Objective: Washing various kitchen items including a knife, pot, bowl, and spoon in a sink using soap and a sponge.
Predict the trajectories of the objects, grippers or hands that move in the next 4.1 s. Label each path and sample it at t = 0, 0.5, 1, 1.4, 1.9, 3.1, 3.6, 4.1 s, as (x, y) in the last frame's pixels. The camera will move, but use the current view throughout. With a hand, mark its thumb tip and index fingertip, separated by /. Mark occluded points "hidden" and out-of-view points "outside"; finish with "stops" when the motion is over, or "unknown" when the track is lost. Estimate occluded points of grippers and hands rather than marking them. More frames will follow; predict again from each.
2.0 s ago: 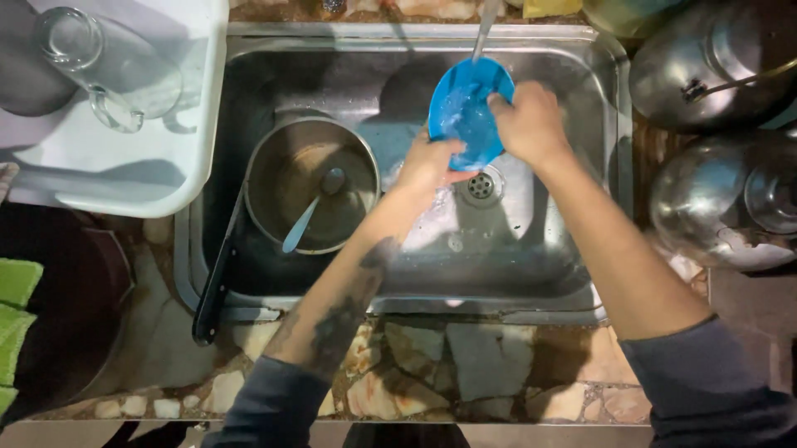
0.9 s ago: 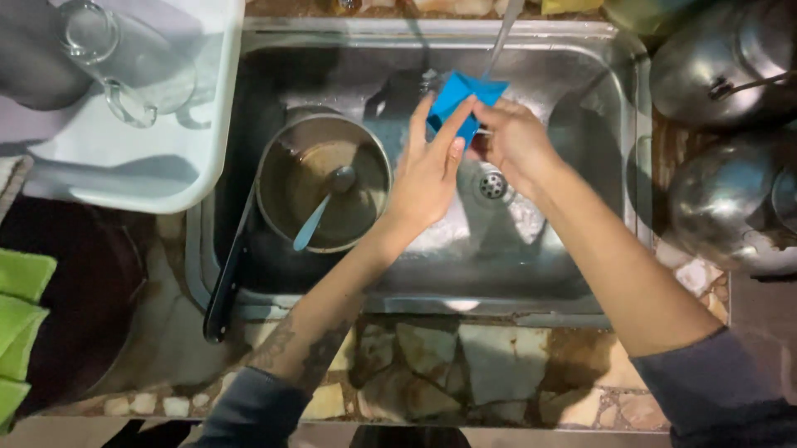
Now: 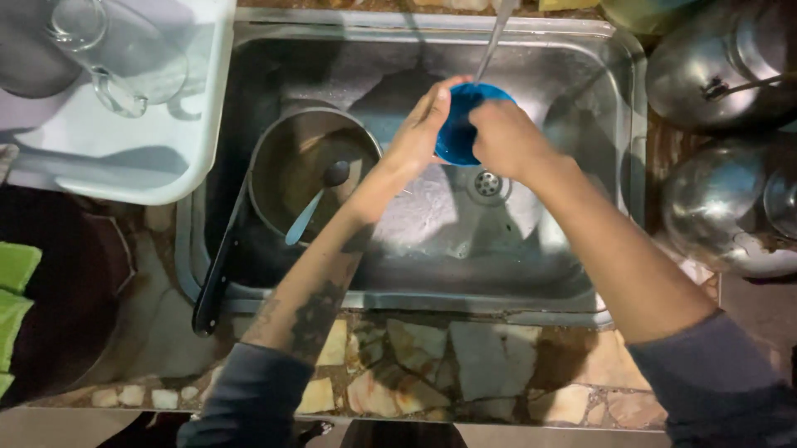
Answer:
blue plastic cup: (468, 123) (463, 107) (483, 104) (457, 105) (453, 110) (465, 123) (457, 144) (472, 110)
left hand: (438, 88)/(462, 81) (449, 105)/(456, 77) (473, 78)/(474, 77) (440, 70)/(457, 77) (451, 79)/(448, 71) (465, 120)/(461, 87) (454, 93)/(453, 83) (450, 122)/(452, 114)
right hand: (473, 143)/(459, 139) (454, 108)/(450, 114) (469, 124)/(467, 128) (459, 143)/(440, 135) (455, 147)/(448, 144) (469, 104)/(472, 84) (490, 104)/(491, 96) (501, 94)/(509, 77)

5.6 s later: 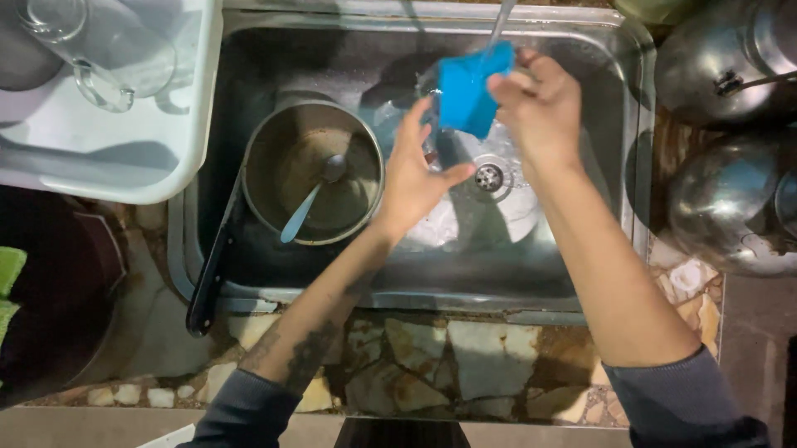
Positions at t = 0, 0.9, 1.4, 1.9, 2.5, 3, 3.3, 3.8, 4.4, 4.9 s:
blue plastic cup: (473, 91) (449, 103) (456, 96) (465, 102) outside (72, 33) stops
metal spoon: (315, 194) (315, 194) (315, 194) (315, 194) (315, 194) (315, 194) (318, 194) (447, 113) (483, 91) (483, 92)
left hand: (469, 169)/(429, 101) (418, 101)/(447, 112) (432, 88)/(428, 61) (447, 75)/(457, 67) (195, 38)/outside (255, 114)/(221, 94) (315, 209)/(301, 209) (451, 140)/(457, 151) (494, 89)/(501, 106) (467, 138)/(455, 136)
right hand: (490, 90)/(494, 70) (475, 157)/(464, 140) (457, 97)/(446, 93) (478, 136)/(458, 124) (470, 134)/(445, 131) (436, 157)/(419, 160) (453, 149)/(437, 155) (441, 93)/(445, 79) (493, 37)/(503, 47) (518, 18)/(518, 17)

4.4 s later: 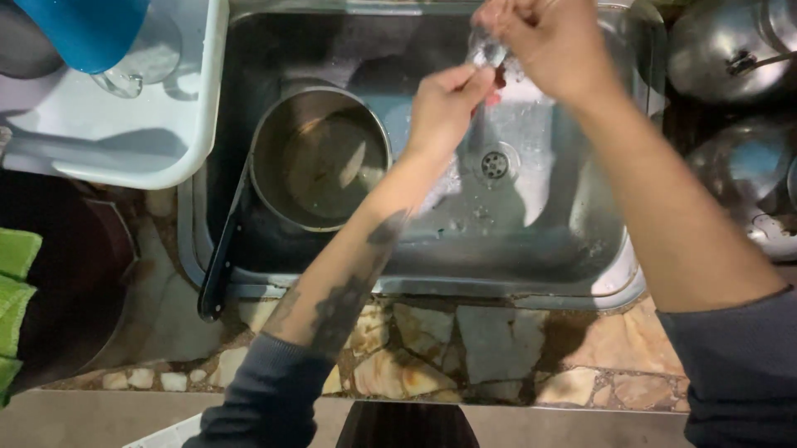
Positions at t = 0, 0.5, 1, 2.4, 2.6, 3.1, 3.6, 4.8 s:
metal spoon: (477, 77) (478, 78) (464, 107) (474, 75) (472, 86) hidden hidden hidden
large black-handled knife: (237, 207) (237, 207) (237, 207) (237, 207) (237, 207) (237, 207) (237, 207) (401, 137)
left hand: (489, 76)/(497, 93) (463, 125)/(452, 124) (455, 86)/(479, 99) (479, 80)/(482, 91) (476, 92)/(476, 100) outside unknown
right hand: (487, 23)/(497, 33) (512, 4)/(511, 3) (451, 26)/(468, 40) (486, 6)/(501, 29) (491, 14)/(504, 27) (476, 147)/(482, 153) (454, 191)/(452, 190) (504, 52)/(474, 74)

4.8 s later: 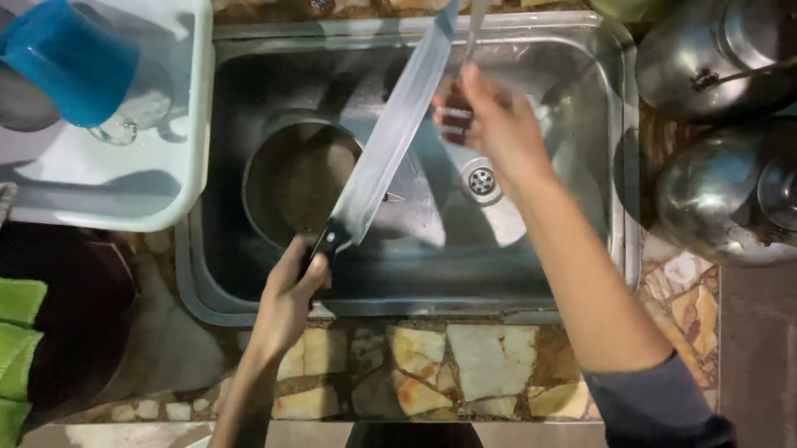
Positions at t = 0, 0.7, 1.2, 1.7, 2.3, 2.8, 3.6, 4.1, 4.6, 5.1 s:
large black-handled knife: (384, 156) (401, 153) (410, 129) (440, 100) (451, 96) (444, 94) (433, 120) (400, 157) (402, 142) (392, 162)
left hand: (317, 260)/(322, 258) (341, 235)/(345, 233) (354, 215)/(355, 212) (390, 176)/(392, 167) (398, 174)/(397, 161) (397, 172)/(396, 161) (382, 193)/(383, 180) (339, 226)/(340, 214) (343, 219)/(342, 215) (327, 235)/(330, 225)
right hand: (473, 72)/(449, 93) (422, 96)/(430, 102) (396, 117)/(409, 120) (417, 109)/(422, 106) (416, 129)/(425, 118) (414, 119)/(429, 108) (415, 174)/(422, 132) (455, 87)/(462, 75) (412, 131)/(423, 124) (456, 82)/(466, 79)

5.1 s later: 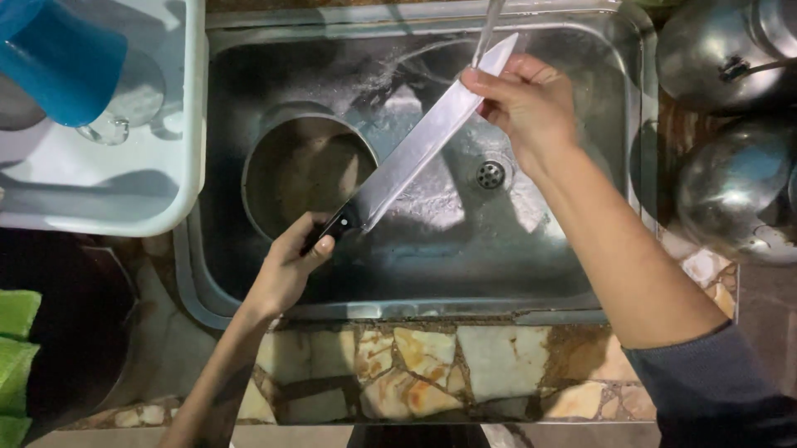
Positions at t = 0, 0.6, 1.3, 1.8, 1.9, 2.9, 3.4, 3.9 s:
large black-handled knife: (402, 162) (413, 132) (444, 97) (445, 113) (443, 120) (412, 141) (443, 106) (440, 119)
left hand: (334, 238)/(337, 227) (338, 233)/(334, 204) (407, 198)/(390, 171) (392, 203)/(376, 178) (385, 210)/(370, 182) (339, 233)/(328, 202) (387, 199)/(372, 174) (375, 213)/(361, 188)
right hand: (473, 77)/(484, 73) outside/(519, 35) (432, 69)/(448, 78) (411, 154)/(419, 145) (409, 165)/(414, 154) (493, 62)/(488, 78) (391, 137)/(404, 131) (406, 125)/(422, 124)

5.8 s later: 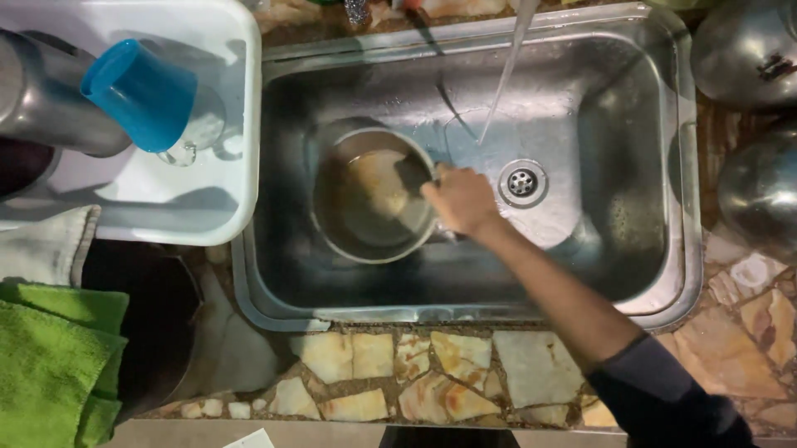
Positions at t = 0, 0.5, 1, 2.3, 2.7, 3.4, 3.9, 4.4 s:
small metal pot: (375, 195) (478, 160) (480, 158) (491, 174) (490, 167) (484, 188) stops
yellow sponge: hidden (591, 0) hidden (434, 207) (475, 220) (485, 115) (530, 176) (434, 211)
right hand: (424, 189)/(439, 183) (543, 159)/(551, 167) unknown

